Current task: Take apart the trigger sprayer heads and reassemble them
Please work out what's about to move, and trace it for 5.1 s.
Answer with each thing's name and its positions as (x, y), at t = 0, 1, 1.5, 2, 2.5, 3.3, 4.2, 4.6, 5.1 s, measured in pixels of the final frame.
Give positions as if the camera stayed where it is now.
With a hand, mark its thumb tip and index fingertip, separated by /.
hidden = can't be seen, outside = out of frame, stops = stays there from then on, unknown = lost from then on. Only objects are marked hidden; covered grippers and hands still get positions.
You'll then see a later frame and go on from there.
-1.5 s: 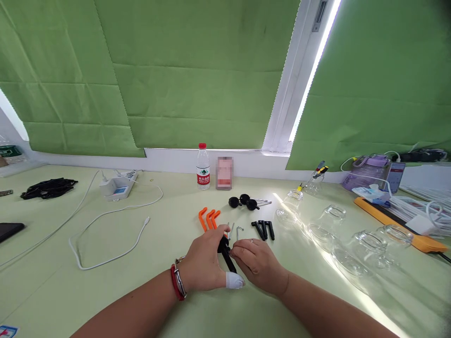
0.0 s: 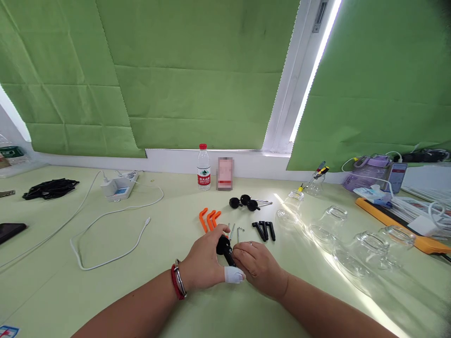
black sprayer head with orange trigger: (225, 248) (225, 251) (226, 250) (227, 255) (227, 253) (227, 253) (227, 255) (227, 247) (221, 228)
left hand: (242, 279)/(232, 235) (242, 284)/(233, 239) (242, 282)/(233, 238) (242, 294)/(236, 243) (241, 291)/(234, 231) (240, 292)/(235, 231) (242, 293)/(238, 233) (239, 275)/(232, 224) (224, 234)/(218, 213)
right hand: (237, 255)/(233, 260) (238, 253)/(232, 256) (238, 254)/(233, 257) (241, 255)/(231, 258) (237, 253)/(232, 256) (237, 258)/(230, 260) (235, 255)/(233, 254) (231, 260)/(240, 271) (240, 251)/(241, 253)

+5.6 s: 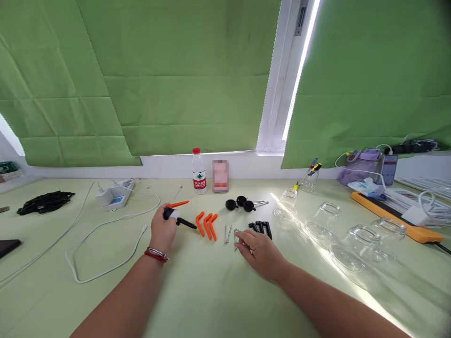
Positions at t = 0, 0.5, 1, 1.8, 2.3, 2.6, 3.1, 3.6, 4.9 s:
black sprayer head with orange trigger: (186, 225) (170, 221) (172, 222) (163, 223) stops
black sprayer body with metal tube: (249, 206) (249, 206) (248, 206) (248, 199) (187, 219) (187, 220) (197, 226) (207, 237) (219, 257)
orange trigger lever: (211, 223) (211, 223) (211, 223) (211, 223) (209, 224) (210, 227) (240, 213) (245, 227) (232, 257)
right hand: (239, 245)/(234, 240) (242, 243)/(236, 242) (251, 205)/(255, 212) (248, 206)/(250, 215) (207, 237)/(215, 237) (220, 233)/(222, 238) (247, 227)/(252, 237) (254, 238)/(256, 248) (244, 265)/(248, 273)

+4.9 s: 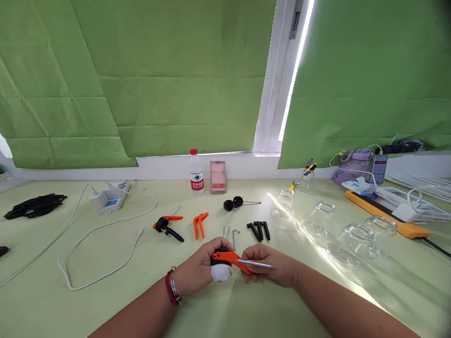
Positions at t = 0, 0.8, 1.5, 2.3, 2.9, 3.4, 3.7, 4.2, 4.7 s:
black sprayer body with metal tube: (219, 258) (208, 242) (218, 251) (223, 261) (224, 261) (220, 259) (224, 256) (223, 250) (216, 236)
orange trigger lever: (232, 258) (219, 233) (228, 241) (232, 252) (233, 253) (225, 249) (230, 246) (230, 243) (222, 226)
hooked metal pin: (233, 238) hidden hidden (223, 239) (223, 238) hidden hidden hidden hidden
left hand: (233, 268)/(234, 256) (208, 225)/(215, 232) (216, 233)/(228, 237) (223, 239)/(228, 252) (223, 237)/(231, 255) (219, 232)/(231, 249) (225, 245)/(233, 247) (230, 252)/(232, 247) (220, 234)/(222, 233)
right hand: (244, 265)/(247, 274) (241, 262)/(233, 263) (236, 281)/(224, 285) (221, 234)/(224, 232) (224, 236)/(226, 234) (221, 256)/(219, 257) (229, 267)/(221, 258) (251, 218)/(250, 222) (273, 224)/(273, 224)

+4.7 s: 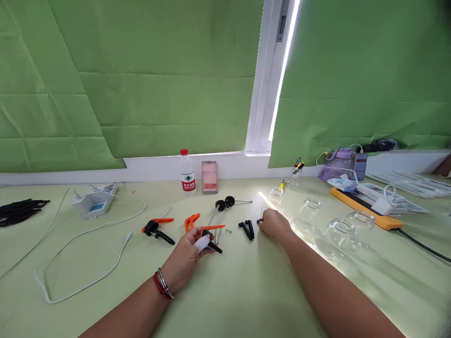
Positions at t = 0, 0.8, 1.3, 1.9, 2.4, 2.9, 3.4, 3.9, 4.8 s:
orange trigger lever: (213, 227) (206, 221) (203, 222) (203, 222) (204, 222) (206, 222) (208, 223) (208, 232) hidden
black sprayer nozzle: (259, 222) (225, 243) (221, 244) (220, 244) (220, 246) (220, 246) (215, 247) (217, 261) (218, 270)
left hand: (210, 236)/(213, 235) (205, 230)/(208, 229) (211, 244)/(206, 230) (212, 245)/(206, 227) (211, 245)/(206, 228) (212, 245)/(207, 228) (212, 252)/(202, 223) (221, 268)/(202, 215) (226, 284)/(211, 218)
right hand: (263, 223)/(263, 223) (227, 245)/(222, 246) (226, 245)/(216, 244) (225, 247)/(216, 246) (224, 248)/(215, 246) (223, 249)/(214, 247) (214, 252)/(208, 244) (214, 254)/(208, 247) (215, 257)/(206, 253)

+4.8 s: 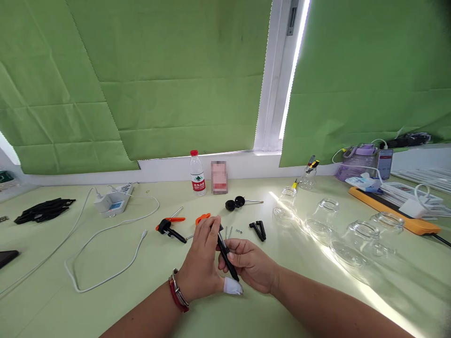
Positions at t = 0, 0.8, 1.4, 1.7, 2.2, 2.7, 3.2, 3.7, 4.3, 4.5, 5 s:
black sprayer body with metal tube: (219, 235) (220, 239) (215, 240) (219, 258) (221, 267) (221, 269) (222, 270) stops
black sprayer nozzle: (231, 269) (231, 272) (222, 262) hidden hidden hidden hidden hidden hidden hidden hidden
small metal screw: (239, 231) (239, 231) hidden hidden hidden (234, 236) (225, 257) hidden hidden hidden hidden
left hand: (238, 283)/(223, 217) (238, 293)/(228, 224) (231, 276)/(219, 223) (220, 261)/(223, 237) (219, 244)/(227, 246) (221, 250)/(229, 248) (224, 253)/(229, 253) stops
right hand: (227, 256)/(218, 251) (227, 257)/(220, 255) (234, 238)/(231, 234) (245, 233)/(239, 234) (245, 235)/(243, 241) (236, 240)/(234, 241) (226, 259)/(224, 257) (224, 266)/(223, 262) stops

